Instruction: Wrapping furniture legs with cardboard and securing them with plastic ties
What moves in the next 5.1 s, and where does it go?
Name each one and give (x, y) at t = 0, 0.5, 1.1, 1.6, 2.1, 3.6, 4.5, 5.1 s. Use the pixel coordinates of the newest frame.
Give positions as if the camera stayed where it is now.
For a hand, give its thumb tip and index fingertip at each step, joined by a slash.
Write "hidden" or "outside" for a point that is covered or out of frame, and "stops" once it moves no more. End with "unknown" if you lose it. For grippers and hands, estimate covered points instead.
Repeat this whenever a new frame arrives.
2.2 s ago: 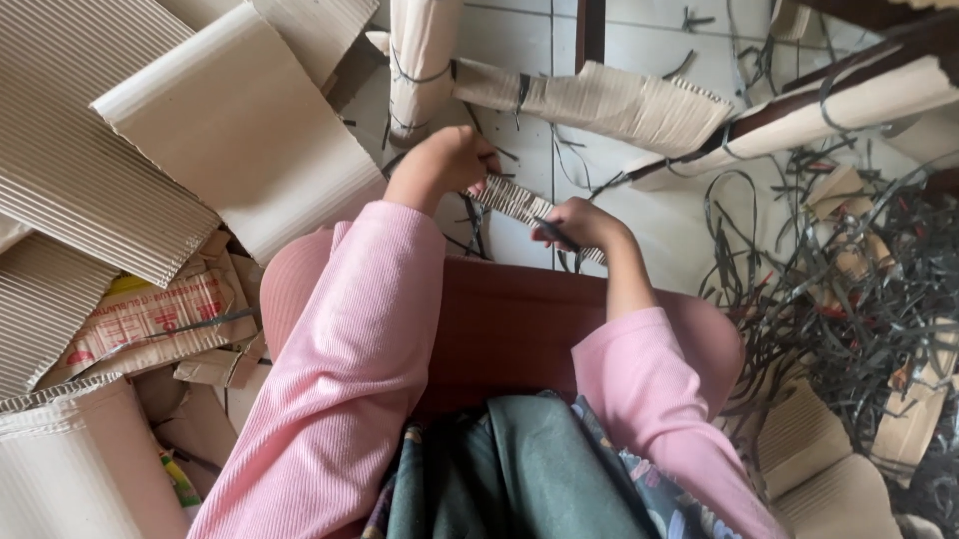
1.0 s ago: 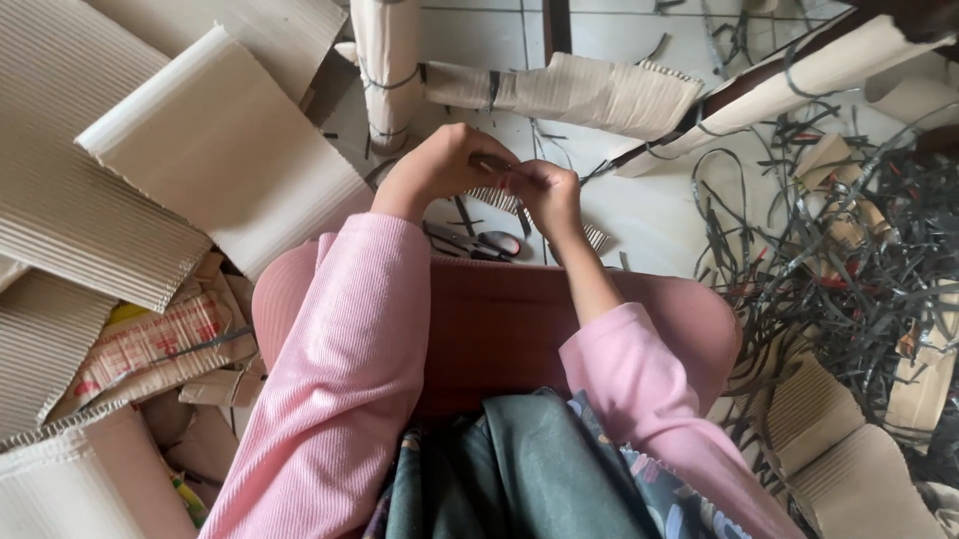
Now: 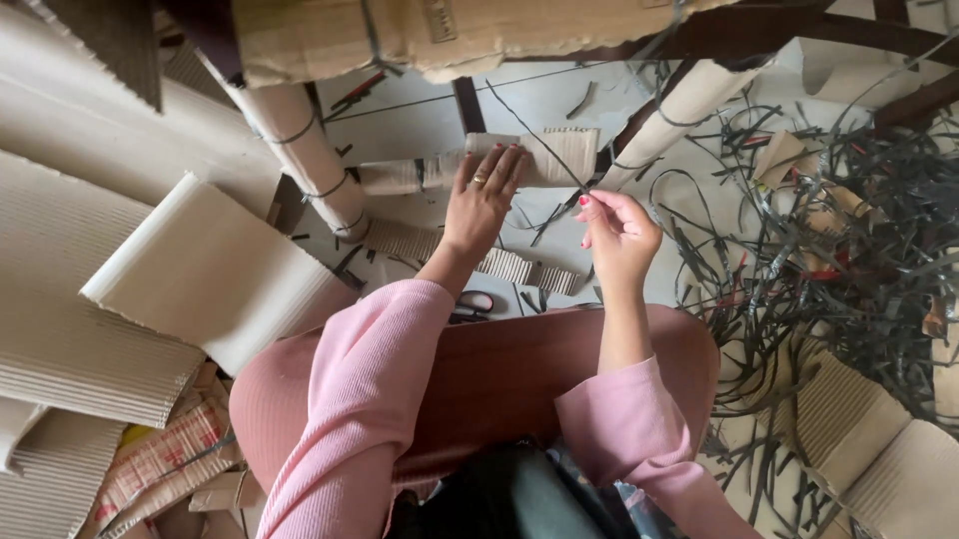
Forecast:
black plastic tie: (542, 144) (570, 138) (580, 148) (540, 147) (546, 169) (551, 173) (531, 187) (532, 180)
ragged corrugated cardboard wrap: (517, 160) (527, 161) (534, 164) (538, 163) (539, 162) (538, 158) stops
left hand: (501, 209)/(523, 154) (498, 166)/(511, 146) (510, 162)/(530, 153) (507, 186)/(526, 134) (514, 186)/(538, 147) (536, 189)/(544, 140) (524, 182)/(518, 163) (520, 165)/(497, 170)
right hand: (588, 198)/(590, 192) (606, 198)/(609, 190) (571, 190)/(578, 171) (546, 190)/(553, 162) (541, 187)/(548, 154) (554, 186)/(557, 166) (525, 201)/(523, 209) (529, 201)/(524, 217)

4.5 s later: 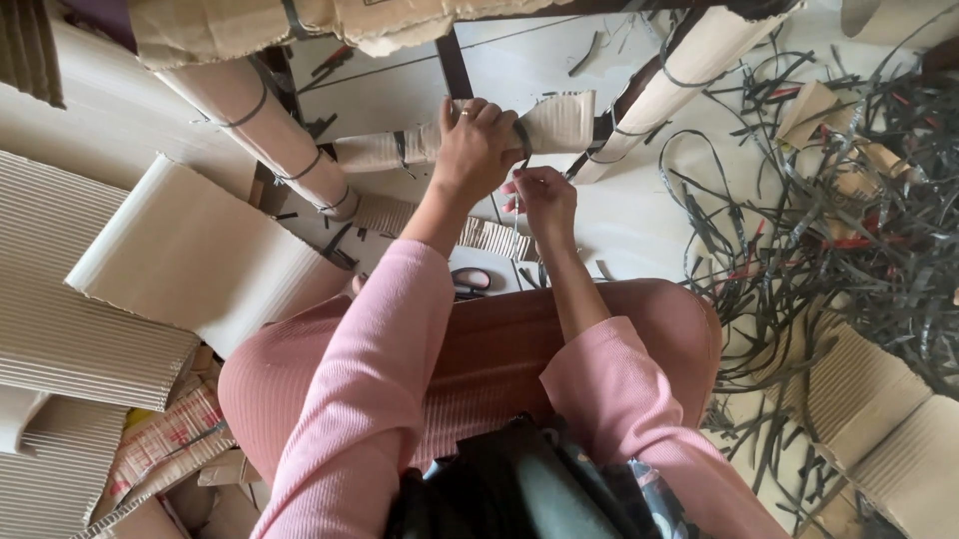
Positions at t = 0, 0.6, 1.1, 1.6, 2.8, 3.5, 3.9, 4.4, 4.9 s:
black plastic tie: (523, 156) (524, 148) (518, 155) (509, 166) (522, 150) (520, 135) (523, 128) (526, 125) (547, 126)
left hand: (516, 150)/(509, 129) (510, 132)/(486, 138) (537, 128)/(491, 146) (514, 137)/(510, 114) (526, 147)/(509, 122) (523, 143)/(511, 89) (520, 131)/(521, 98) (510, 113)/(499, 135) (510, 115)/(513, 117)
right hand: (517, 172)/(515, 181) (520, 172)/(515, 190) (519, 179)/(514, 189) (521, 186)/(527, 176) (531, 178)/(528, 174) (537, 157)/(537, 147) (544, 139)/(541, 129) (537, 160)/(540, 144) (454, 194)/(463, 175)

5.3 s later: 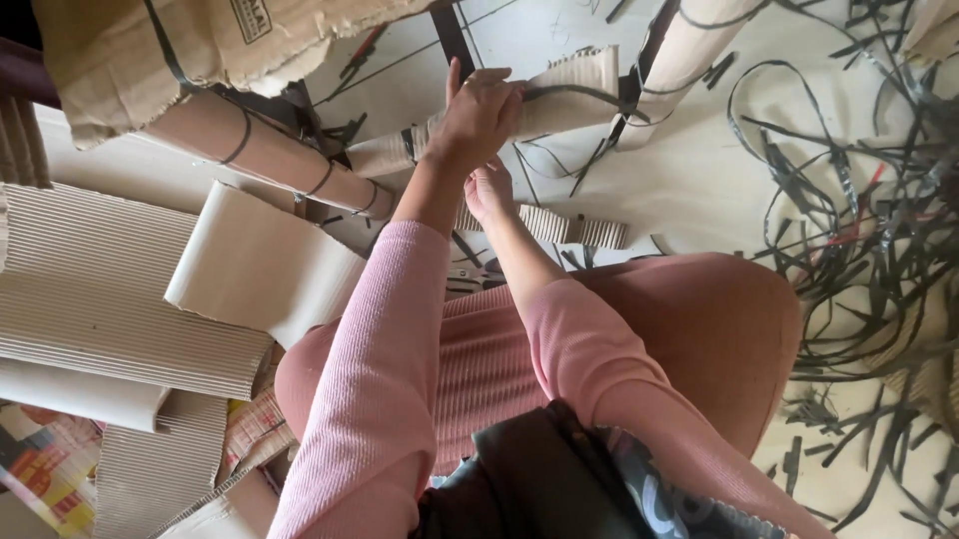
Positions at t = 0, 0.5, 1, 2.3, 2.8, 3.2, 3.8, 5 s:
black plastic tie: (557, 90) (542, 142) (538, 156) (560, 114) (570, 142) (564, 100) (581, 118) (579, 87)
left hand: (514, 94)/(523, 97) (526, 112)/(532, 102) (533, 133)/(543, 116) (562, 64)/(558, 73) (554, 76)/(564, 82) (574, 89)/(585, 90) (586, 73)/(574, 75) (564, 88)/(558, 89)
right hand: (461, 165)/(473, 143) (525, 188)/(523, 185) (549, 180)/(545, 184) (617, 162)/(608, 153) (635, 171)/(623, 168) (614, 121)/(601, 126) (596, 159)/(584, 161) (594, 95)/(590, 101)

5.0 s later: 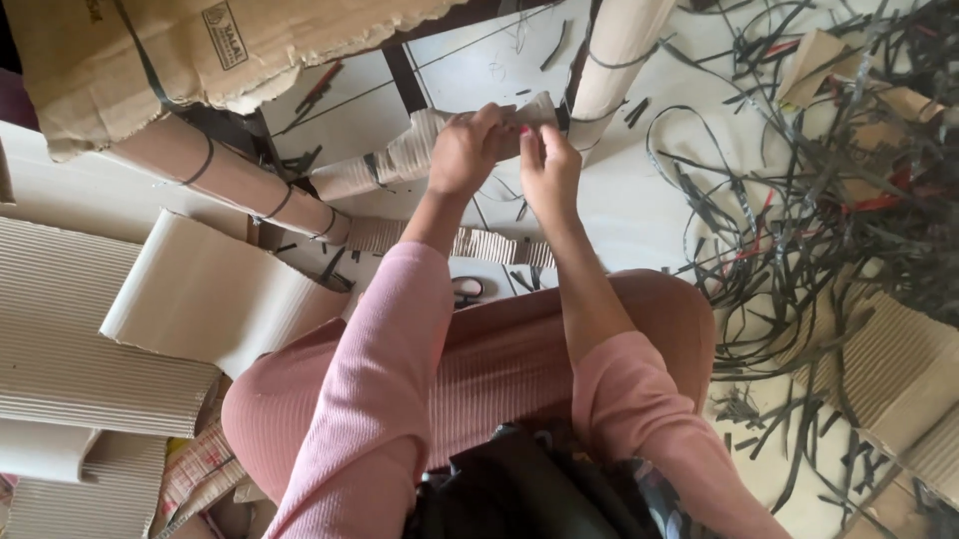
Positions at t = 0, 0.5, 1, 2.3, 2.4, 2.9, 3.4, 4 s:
black plastic tie: (517, 126) (504, 137) (509, 130) (493, 130) (495, 133) (494, 136) (485, 136) (480, 132)
left hand: (504, 126)/(499, 127) (509, 141)/(517, 131) (490, 138)/(496, 109) (488, 137)/(483, 111) (493, 131)/(489, 131) (462, 113)/(484, 103) (448, 87)/(450, 95) (443, 66)/(455, 77)
right hand: (530, 132)/(527, 138) (497, 146)/(500, 150) (507, 128)/(541, 106) (509, 144)/(498, 141) (514, 146)/(505, 149) (516, 144)/(504, 138) (509, 155)/(498, 161) (510, 177)/(493, 176)

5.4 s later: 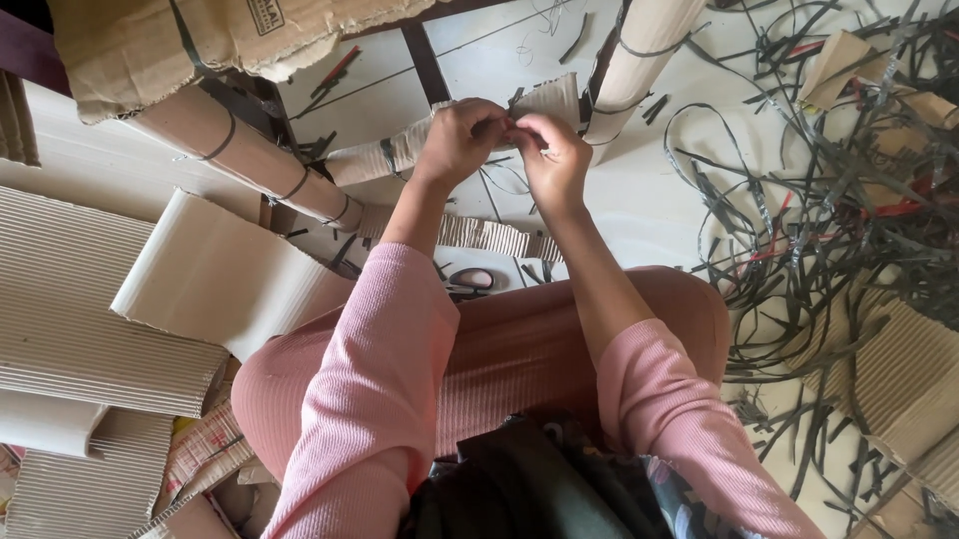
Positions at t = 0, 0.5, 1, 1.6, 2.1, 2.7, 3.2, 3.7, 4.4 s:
black-handled scissors: (468, 281) (468, 281) (468, 281) (468, 281) (468, 281) (468, 281) (442, 289) (492, 226) (562, 229)
black plastic tie: (509, 120) (518, 118) (510, 120) (508, 121) (508, 130) (502, 132) stops
left hand: (500, 124)/(507, 130) (504, 140)/(482, 63) (509, 131)/(464, 57) (506, 131)/(501, 126) (483, 124)/(479, 126) (484, 276)/(480, 251) (498, 338)/(491, 335) (490, 289)/(500, 288) (461, 142)/(473, 149)
right hand: (516, 129)/(516, 125) (527, 125)/(527, 117) (529, 129)/(511, 117) (516, 131)/(511, 123) (538, 155)/(530, 159) (494, 209)/(491, 205) (473, 284)/(475, 276) (535, 260)/(544, 244) (552, 261)/(577, 262)

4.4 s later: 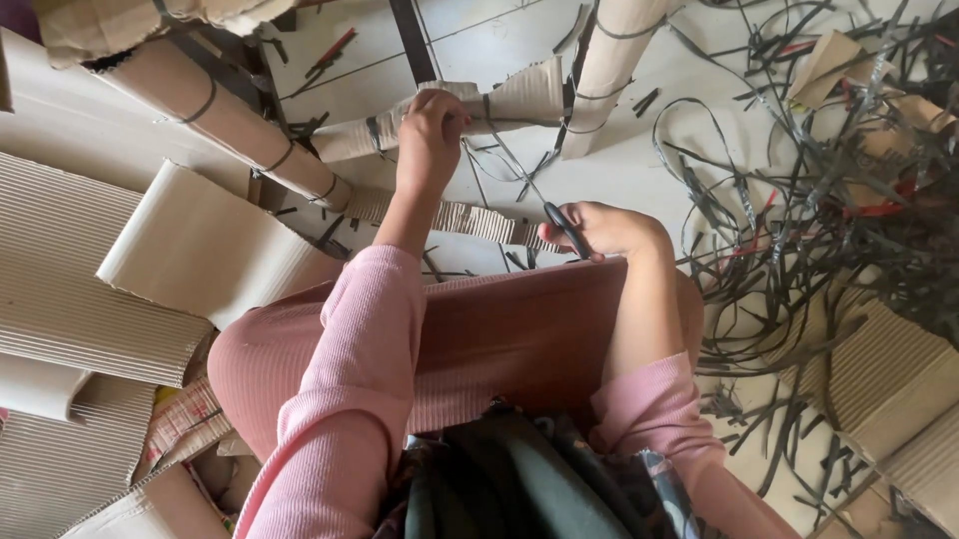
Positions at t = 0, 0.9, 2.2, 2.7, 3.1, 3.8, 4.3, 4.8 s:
black-handled scissors: (542, 202) (487, 176) (551, 168) (512, 199) (480, 174) (496, 161) (482, 214) (466, 226)
left hand: (450, 118)/(462, 125) (448, 125)/(458, 125) (489, 98)/(484, 106) (472, 90)/(460, 99) (471, 93)/(453, 108) (458, 92)/(448, 111) (431, 237)/(425, 229) (410, 306)/(412, 294)
right hand: (536, 239)/(560, 241) (498, 166)/(511, 214) (564, 166)/(568, 213) (550, 217)/(546, 252) (531, 164)/(504, 217) (543, 143)/(523, 198) (484, 199)/(505, 239) (501, 221)/(520, 251)

